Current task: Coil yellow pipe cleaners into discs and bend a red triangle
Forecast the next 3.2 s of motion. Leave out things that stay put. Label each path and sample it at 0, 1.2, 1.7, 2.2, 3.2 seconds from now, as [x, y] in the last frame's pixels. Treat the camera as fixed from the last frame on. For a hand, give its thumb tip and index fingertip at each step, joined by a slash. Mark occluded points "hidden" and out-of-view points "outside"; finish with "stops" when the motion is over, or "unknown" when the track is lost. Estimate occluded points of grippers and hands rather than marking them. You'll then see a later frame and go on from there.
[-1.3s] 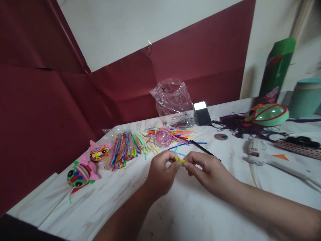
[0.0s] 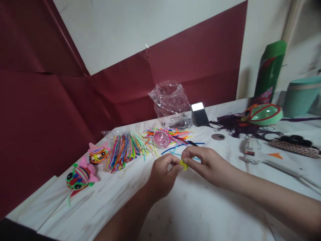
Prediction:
yellow pipe cleaner coil: [184, 165] [179, 165] [181, 169] [182, 166] [182, 177]
left hand: [182, 166]/[180, 170] [178, 167]/[177, 171] [179, 168]/[178, 173] [182, 166]/[178, 169] [181, 177]/[178, 183]
right hand: [184, 160]/[185, 166] [181, 167]/[183, 174] [179, 162]/[183, 171] [179, 159]/[185, 167] [272, 161]/[269, 159]

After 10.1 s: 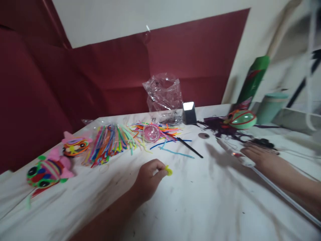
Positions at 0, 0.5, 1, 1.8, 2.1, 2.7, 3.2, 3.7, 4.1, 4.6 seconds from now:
yellow pipe cleaner coil: [169, 171] [171, 173] [175, 180] [174, 178] [174, 176] [171, 175] [171, 177] [176, 186] [177, 188] [177, 189]
white hot glue gun: [240, 157] [238, 161] [237, 165] stops
left hand: [166, 171]/[165, 175] [169, 174]/[167, 178] [173, 181]/[171, 183] [172, 178]/[170, 182] [171, 177]/[170, 183] [167, 174]/[167, 180] [169, 177]/[167, 180] [172, 185]/[171, 188] [172, 190]/[174, 193] [172, 189]/[173, 192]

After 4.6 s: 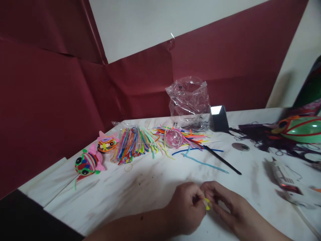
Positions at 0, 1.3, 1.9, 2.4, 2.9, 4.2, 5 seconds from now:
yellow pipe cleaner coil: [207, 204] [207, 198] [204, 193] [204, 191] [200, 184] [203, 192] [204, 195]
white hot glue gun: [297, 191] [297, 191] [297, 191] [297, 191] hidden [316, 181] [316, 181]
left hand: [200, 202]/[203, 206] [200, 196]/[200, 201] [201, 192]/[199, 196] [202, 187]/[199, 193] [198, 182]/[196, 187] [199, 191]/[196, 195] [200, 193]/[199, 198]
right hand: [207, 200]/[204, 200] [210, 196]/[201, 181] [221, 185]/[210, 178] outside/[319, 191] unknown

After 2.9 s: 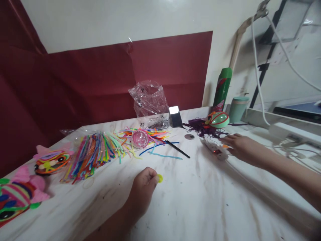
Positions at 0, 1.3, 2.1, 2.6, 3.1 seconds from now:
yellow pipe cleaner coil: [160, 178] [163, 184] [164, 187] [164, 187] [158, 178]
left hand: [159, 176]/[157, 181] [160, 184]/[158, 188] [161, 186]/[160, 191] [162, 185]/[159, 191] [158, 178]/[156, 181]

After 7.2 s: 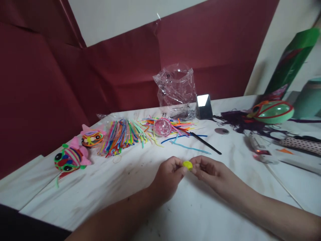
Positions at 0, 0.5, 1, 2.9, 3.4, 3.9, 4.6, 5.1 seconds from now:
yellow pipe cleaner coil: [187, 165] [190, 170] [222, 139] [217, 147] [220, 149] [201, 169] [198, 179] [197, 178]
left hand: [186, 169]/[184, 171] [185, 174]/[185, 172] [183, 174]/[186, 174] [188, 190]/[190, 191] [188, 189]/[190, 191] [199, 179]/[196, 176] [195, 178]/[195, 183] [196, 176]/[193, 181]
right hand: [192, 166]/[192, 171] [198, 173]/[192, 171] [221, 140]/[223, 144] [245, 136]/[231, 132] [221, 149]/[220, 151] [200, 169]/[204, 171] [199, 179]/[202, 186] [196, 174]/[201, 182]

